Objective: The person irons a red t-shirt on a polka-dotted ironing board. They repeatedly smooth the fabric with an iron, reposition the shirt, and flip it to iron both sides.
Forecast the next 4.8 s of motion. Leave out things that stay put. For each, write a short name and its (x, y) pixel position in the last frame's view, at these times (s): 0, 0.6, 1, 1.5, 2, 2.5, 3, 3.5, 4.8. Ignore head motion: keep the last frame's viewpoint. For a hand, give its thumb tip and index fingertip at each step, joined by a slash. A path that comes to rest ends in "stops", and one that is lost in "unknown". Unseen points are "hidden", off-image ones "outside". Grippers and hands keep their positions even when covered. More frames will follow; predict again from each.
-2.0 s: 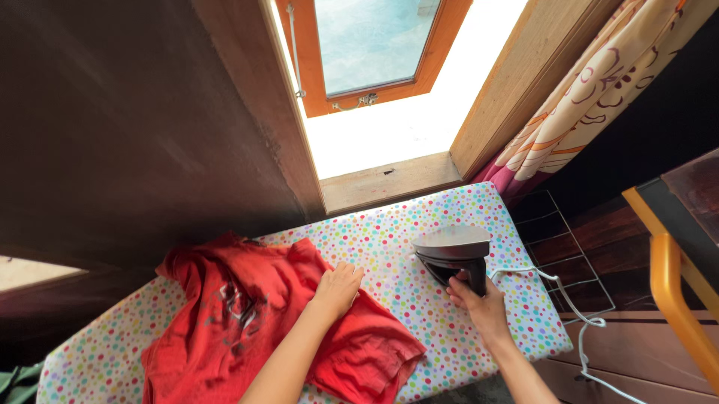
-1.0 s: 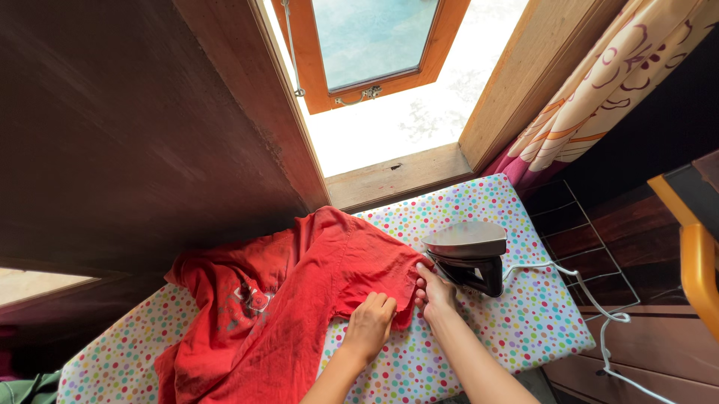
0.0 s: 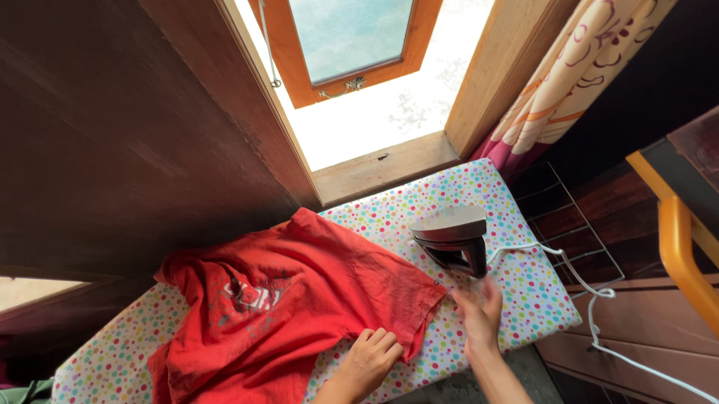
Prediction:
red t-shirt: (281, 306) (280, 306) (277, 307) (276, 307) (270, 289) (280, 286) (279, 295) stops
black clothes iron: (452, 238) (405, 323) (459, 305) (450, 321) (393, 329) (396, 328) (429, 321) (445, 306) (403, 314)
left hand: (390, 360)/(396, 353) (344, 341)/(351, 335) (403, 358)/(399, 348) (362, 268)/(365, 254) (377, 246)/(379, 236) (362, 324)/(365, 310) (372, 368)/(382, 348) (358, 369)/(367, 355) (366, 317)/(361, 304)
right hand: (459, 290)/(484, 273) (395, 325)/(412, 321) (448, 295)/(460, 300) (450, 300)/(461, 306) (390, 338)/(405, 332) (397, 331)/(411, 325) (426, 304)/(436, 312) (442, 288)/(449, 301) (397, 303)/(415, 302)

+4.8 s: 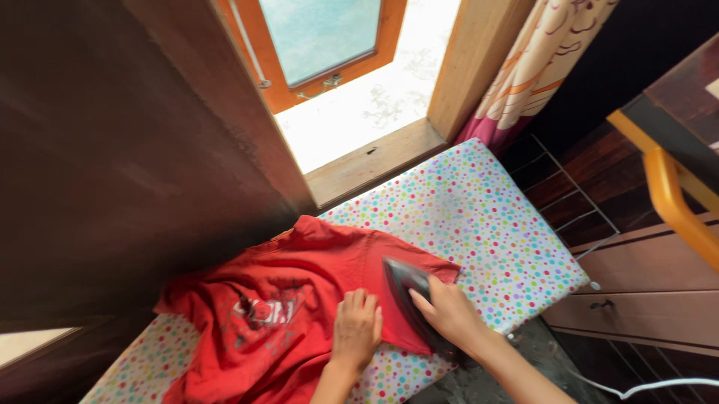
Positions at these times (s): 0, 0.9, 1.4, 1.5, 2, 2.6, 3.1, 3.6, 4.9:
red t-shirt: (290, 309) (287, 312) (282, 319) (277, 321) (285, 321) (295, 313) (292, 316) (298, 316) (294, 303)
black clothes iron: (418, 303) (421, 271) (437, 272) (433, 276) (400, 298) (395, 288) (413, 318) (467, 278) (426, 341)
left hand: (382, 312)/(375, 299) (401, 302)/(374, 273) (365, 246)/(365, 239) (364, 240)/(365, 237) (368, 242)/(361, 236) (354, 256)/(357, 232) (364, 300)/(352, 268) (420, 377)/(415, 353) (430, 283)/(429, 265)
right hand: (412, 291)/(429, 289) (407, 258)/(416, 250) (425, 254)/(445, 255) (423, 260)/(442, 265) (395, 271)/(401, 287) (391, 259)/(402, 270) (415, 298)/(429, 304) (460, 261)/(472, 263) (398, 354)/(418, 349)

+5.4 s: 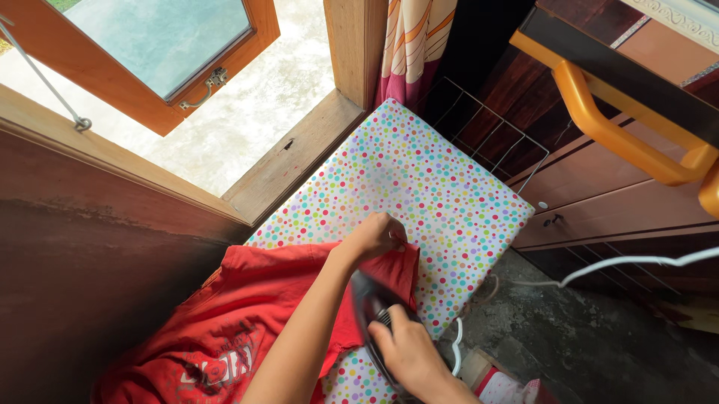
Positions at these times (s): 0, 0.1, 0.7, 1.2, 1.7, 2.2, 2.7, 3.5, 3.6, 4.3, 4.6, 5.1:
red t-shirt: (258, 325) (259, 325) (269, 327) (275, 329) (253, 345) (253, 389) outside (274, 393) (283, 382) (296, 370) (292, 375) (283, 364)
black clothes iron: (384, 320) (389, 319) (392, 174) (404, 212) stops
left hand: (401, 248)/(404, 240) (398, 244)/(401, 236) (376, 354)/(378, 339) (263, 261)/(262, 256) (205, 314)/(202, 305) outside unknown
right hand: (374, 322)/(389, 319) (386, 310)/(398, 317) (418, 201)/(419, 190) (422, 244)/(434, 235) (386, 284)/(384, 265) (284, 323)/(280, 303) outside (369, 288)/(372, 292) (391, 280)/(393, 282) (407, 295)/(420, 284) (392, 270)/(404, 264) (355, 353)/(354, 303)

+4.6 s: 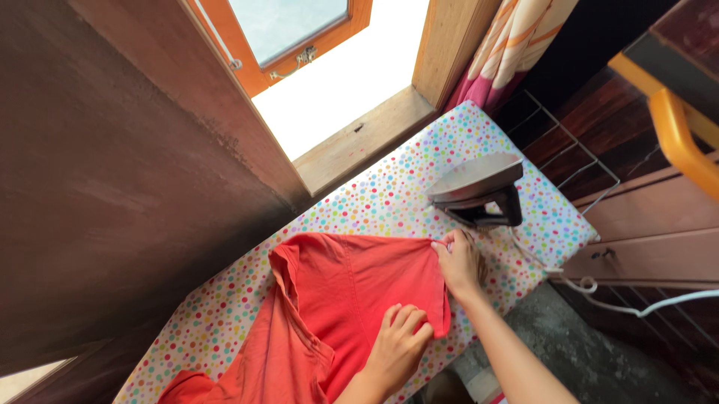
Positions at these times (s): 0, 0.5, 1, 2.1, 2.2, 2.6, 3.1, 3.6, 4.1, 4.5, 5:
red t-shirt: (320, 325) (319, 309) (322, 299) (300, 323) (295, 325) (296, 324) (301, 318) (297, 353) stops
black clothes iron: (479, 191) (479, 191) (455, 176) (376, 299) (362, 277) (381, 305) (397, 294) (404, 261) stops
polka-dotted ironing board: (362, 269) (362, 269) (362, 269) (362, 269) (362, 269) (362, 269) (362, 269) (362, 269) (357, 274) (363, 279) (360, 298)
left hand: (419, 343)/(424, 334) (375, 274)/(365, 244) (403, 265)/(389, 233) (337, 266)/(329, 238) (336, 266)/(328, 238) (337, 269)/(328, 239) (336, 268)/(328, 239) (348, 323)/(318, 300) (324, 370)/(336, 373) (328, 377)/(334, 379) (343, 393)/(355, 395)
right hand: (433, 246)/(445, 243) (388, 310)/(397, 264) (470, 202)/(483, 197) (371, 297)/(379, 287) (360, 265)/(367, 253) (377, 310)/(389, 302) (395, 284)/(403, 270) (427, 234)/(426, 234) (492, 248)/(484, 249) (496, 258)/(492, 260) (494, 260)/(501, 261)

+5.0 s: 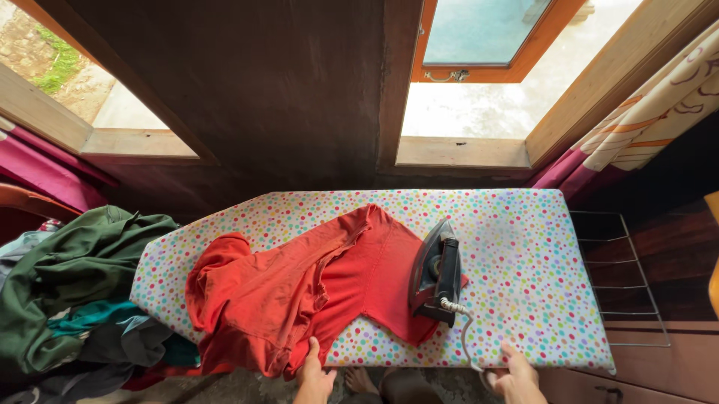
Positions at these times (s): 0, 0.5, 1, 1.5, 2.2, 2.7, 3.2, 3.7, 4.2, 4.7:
red t-shirt: (306, 292) (306, 292) (306, 295) (304, 289) (302, 282) (300, 282) (350, 224) stops
black clothes iron: (436, 273) (430, 287) (408, 265) (418, 270) (432, 266) stops
polka-dotted ironing board: (376, 278) (386, 280) (386, 280) (386, 280) (373, 283) (376, 276) (403, 268) (420, 239) (414, 248) (375, 277)
left hand: (311, 336)/(315, 349) (370, 302)/(371, 278) (367, 312)/(359, 279) (366, 311)/(358, 278) (362, 314)/(356, 281) (361, 311)/(355, 279) (415, 289)/(410, 258) (567, 326)/(580, 284) (578, 337)/(589, 289) (438, 237)/(444, 225)
right hand: (507, 333)/(512, 341) (449, 245)/(440, 265) (411, 229)/(409, 250) (416, 241)/(417, 265) (519, 378)/(512, 374) (519, 375)/(507, 373) (499, 392)/(502, 397) (639, 305)/(664, 295) (628, 306)/(631, 299) (444, 280)/(443, 280)

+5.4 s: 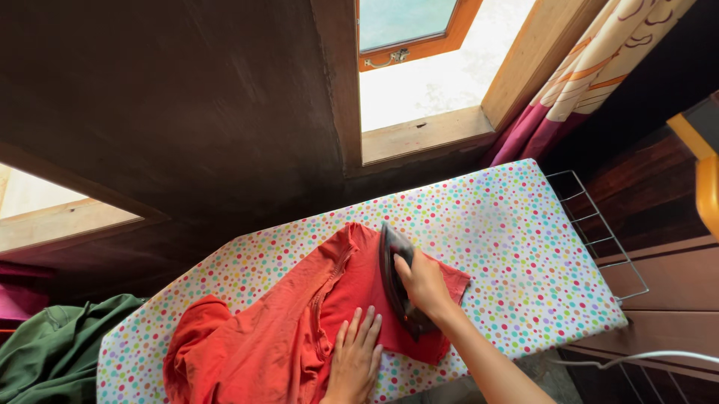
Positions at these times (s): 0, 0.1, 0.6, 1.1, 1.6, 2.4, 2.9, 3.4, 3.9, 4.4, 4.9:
red t-shirt: (298, 325) (295, 323) (300, 324) (298, 342) (298, 342) (298, 342) (297, 339) (292, 337) (285, 339) (290, 332) (301, 335)
black clothes iron: (404, 281) (406, 280) (439, 283) (435, 306) (423, 301) (415, 304) (393, 291) (389, 296) (419, 305) (449, 307) (460, 188)
left hand: (381, 346)/(377, 316) (383, 338)/(377, 312) (410, 310)/(387, 276) (360, 352)/(348, 319) (285, 381)/(276, 401) (351, 355)/(332, 321) (366, 344)/(355, 309) (363, 337)/(357, 306) (399, 336)/(373, 301) (401, 339)/(378, 303) (382, 279)/(376, 256)
right hand: (397, 260)/(407, 263) (399, 255)/(409, 258) (437, 271)/(451, 266) (427, 286)/(435, 281) (415, 277)/(432, 287) (408, 281)/(426, 294) (386, 260)/(399, 280) (381, 271)/(397, 280) (419, 291)/(431, 283) (442, 303)/(452, 292) (473, 222)/(478, 215)

